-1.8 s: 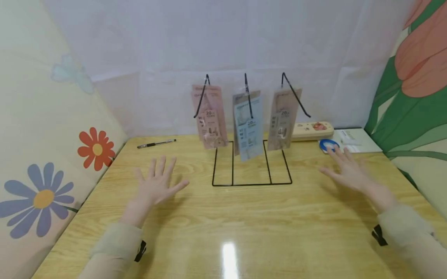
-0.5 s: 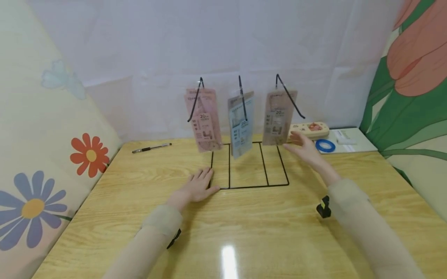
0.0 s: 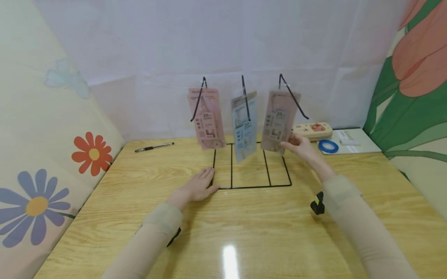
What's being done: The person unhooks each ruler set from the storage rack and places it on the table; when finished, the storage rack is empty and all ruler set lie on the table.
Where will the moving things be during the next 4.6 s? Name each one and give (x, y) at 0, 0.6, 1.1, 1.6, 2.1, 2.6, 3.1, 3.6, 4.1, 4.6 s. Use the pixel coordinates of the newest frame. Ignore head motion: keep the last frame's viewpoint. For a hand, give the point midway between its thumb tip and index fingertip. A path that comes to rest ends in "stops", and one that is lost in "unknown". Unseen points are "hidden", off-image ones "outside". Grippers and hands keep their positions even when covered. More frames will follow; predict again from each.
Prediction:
lilac ruler set packet: (279, 122) (287, 144) (322, 178) (329, 178) (317, 181) stops
white ruler set packet with black cats: hidden hidden (281, 118) (281, 118) (281, 118) (281, 118) (281, 118) (281, 120) (290, 141) (309, 175)
right hand: (267, 139) (272, 158) (306, 193) (318, 188) (319, 169) (293, 140) (273, 128) (268, 139) (275, 157) (294, 192)

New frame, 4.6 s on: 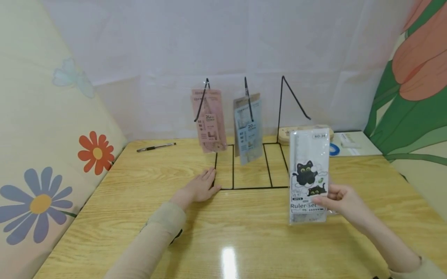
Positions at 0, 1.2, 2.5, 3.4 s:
white ruler set packet with black cats: (309, 176) (360, 185) stops
blue ruler set packet: (249, 131) (249, 131) (249, 131) (253, 145)
right hand: (295, 193) (356, 177) (248, 140) (242, 163)

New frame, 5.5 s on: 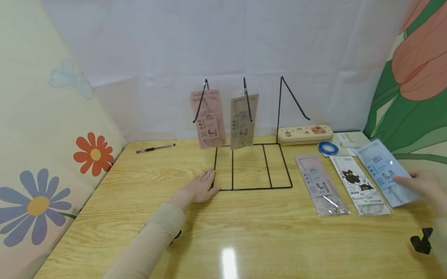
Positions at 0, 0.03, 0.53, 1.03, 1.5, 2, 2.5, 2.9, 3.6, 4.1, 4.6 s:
pink ruler set packet: (208, 123) (208, 123) (208, 123) (208, 123) (208, 123) (208, 123) (208, 123) (208, 123) (208, 123) (211, 128) (209, 142)

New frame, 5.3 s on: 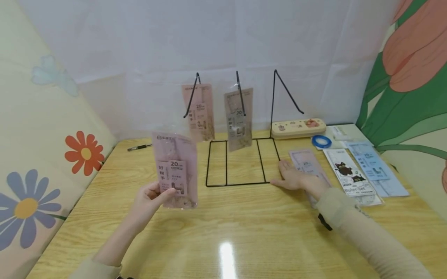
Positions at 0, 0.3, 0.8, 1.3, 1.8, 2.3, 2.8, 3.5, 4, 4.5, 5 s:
pink ruler set packet: (176, 170) (162, 173) (171, 171) (175, 170) stops
pink ruler set packet: (199, 113) (199, 113) (199, 113) (199, 113) (199, 113) (203, 111) (198, 114) (192, 142) (159, 153) (132, 172) (144, 176)
left hand: (163, 186) (151, 188) (154, 177) (161, 143) (173, 127) (186, 122) (192, 129) (190, 160) (156, 173) (121, 181) (124, 159)

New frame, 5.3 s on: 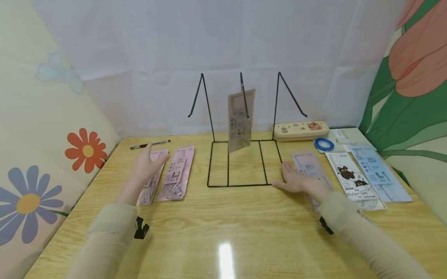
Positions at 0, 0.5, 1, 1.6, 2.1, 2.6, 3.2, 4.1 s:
gray ruler set packet: (241, 120) (241, 120) (241, 120) (242, 123) (246, 141) (245, 163) (174, 174) hidden
left hand: (147, 146) (182, 141) (209, 137) (229, 134) (233, 155) (230, 179) (160, 187) unknown

